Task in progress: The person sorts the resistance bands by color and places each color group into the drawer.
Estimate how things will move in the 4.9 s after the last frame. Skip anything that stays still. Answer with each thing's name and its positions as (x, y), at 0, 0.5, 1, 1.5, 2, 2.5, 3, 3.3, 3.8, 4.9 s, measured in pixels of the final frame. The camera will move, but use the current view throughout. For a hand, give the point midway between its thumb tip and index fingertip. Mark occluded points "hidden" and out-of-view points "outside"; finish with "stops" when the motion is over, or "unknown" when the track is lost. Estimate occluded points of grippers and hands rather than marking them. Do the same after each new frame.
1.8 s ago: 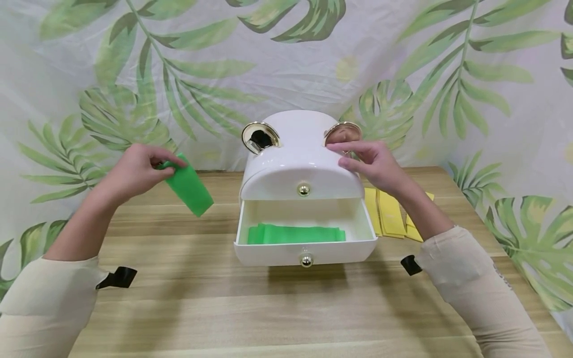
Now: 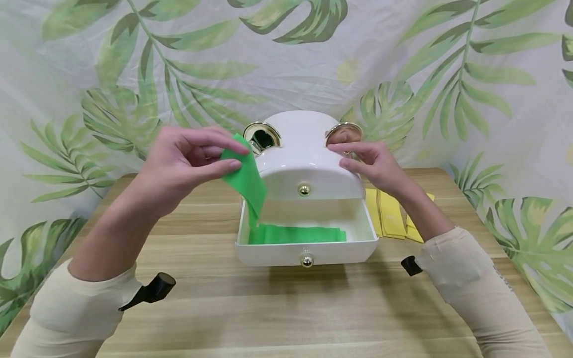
green resistance band: (247, 177) (285, 188) (329, 201) (347, 214) (315, 228) (297, 231) (301, 234) (301, 234) (301, 234) hidden
white middle drawer with gold knob: (307, 249) (307, 249) (307, 249) (307, 249) (307, 249) (307, 249) (307, 249) (307, 249) (306, 243) (303, 211)
left hand: (228, 163) (274, 178) (321, 195) (333, 208) (297, 225) (274, 231) (287, 244) (294, 266) (294, 255) unknown

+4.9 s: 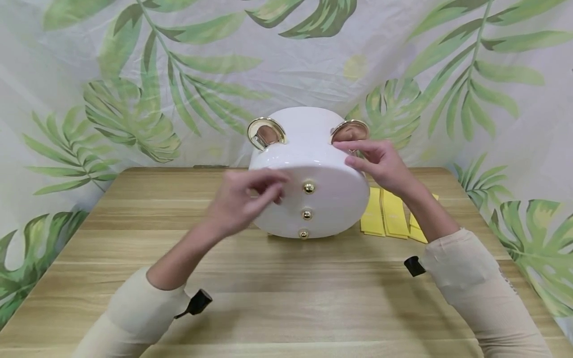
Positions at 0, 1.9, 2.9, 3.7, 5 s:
right hand: (324, 156) (333, 208) (284, 237) (284, 238) (282, 258)

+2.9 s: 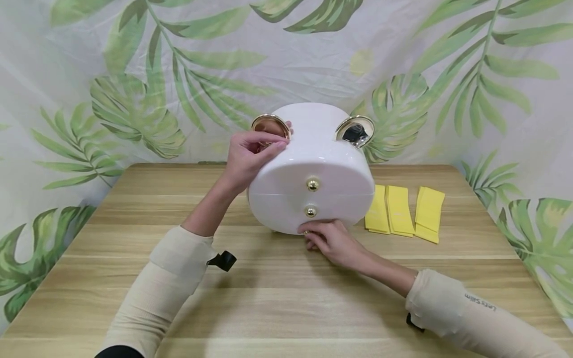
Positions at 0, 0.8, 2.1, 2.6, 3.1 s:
white bottom drawer with gold knob: (303, 227) (301, 228) (307, 236) (309, 248) (310, 252)
right hand: (287, 234) (287, 235) (285, 255) (289, 263) (288, 270)

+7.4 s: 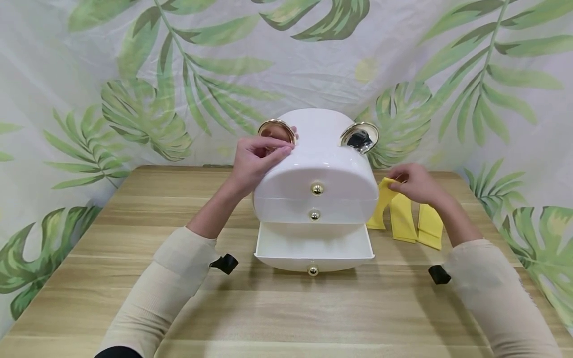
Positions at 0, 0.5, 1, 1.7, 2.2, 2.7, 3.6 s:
yellow resistance band: hidden hidden (397, 190) (401, 199) (383, 212) (346, 218) (282, 225)

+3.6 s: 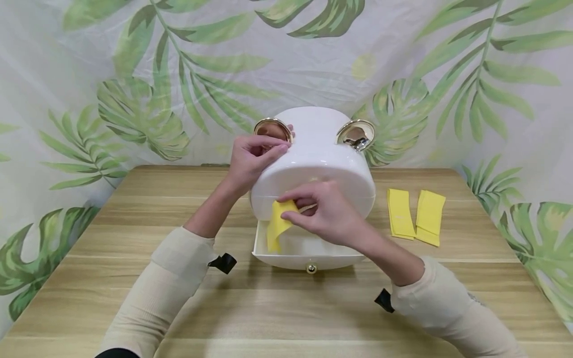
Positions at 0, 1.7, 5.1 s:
yellow resistance band: (279, 223) (324, 243) (316, 243)
right hand: (267, 211) (328, 239) unknown

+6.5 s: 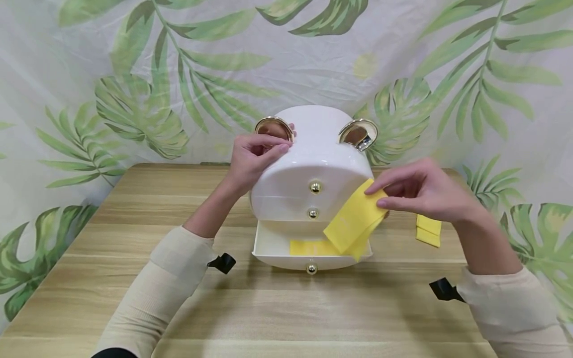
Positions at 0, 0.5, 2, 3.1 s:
yellow resistance band: (356, 221) (331, 216) (298, 238) (338, 242)
right hand: (358, 201) (326, 202) (291, 231) (338, 236)

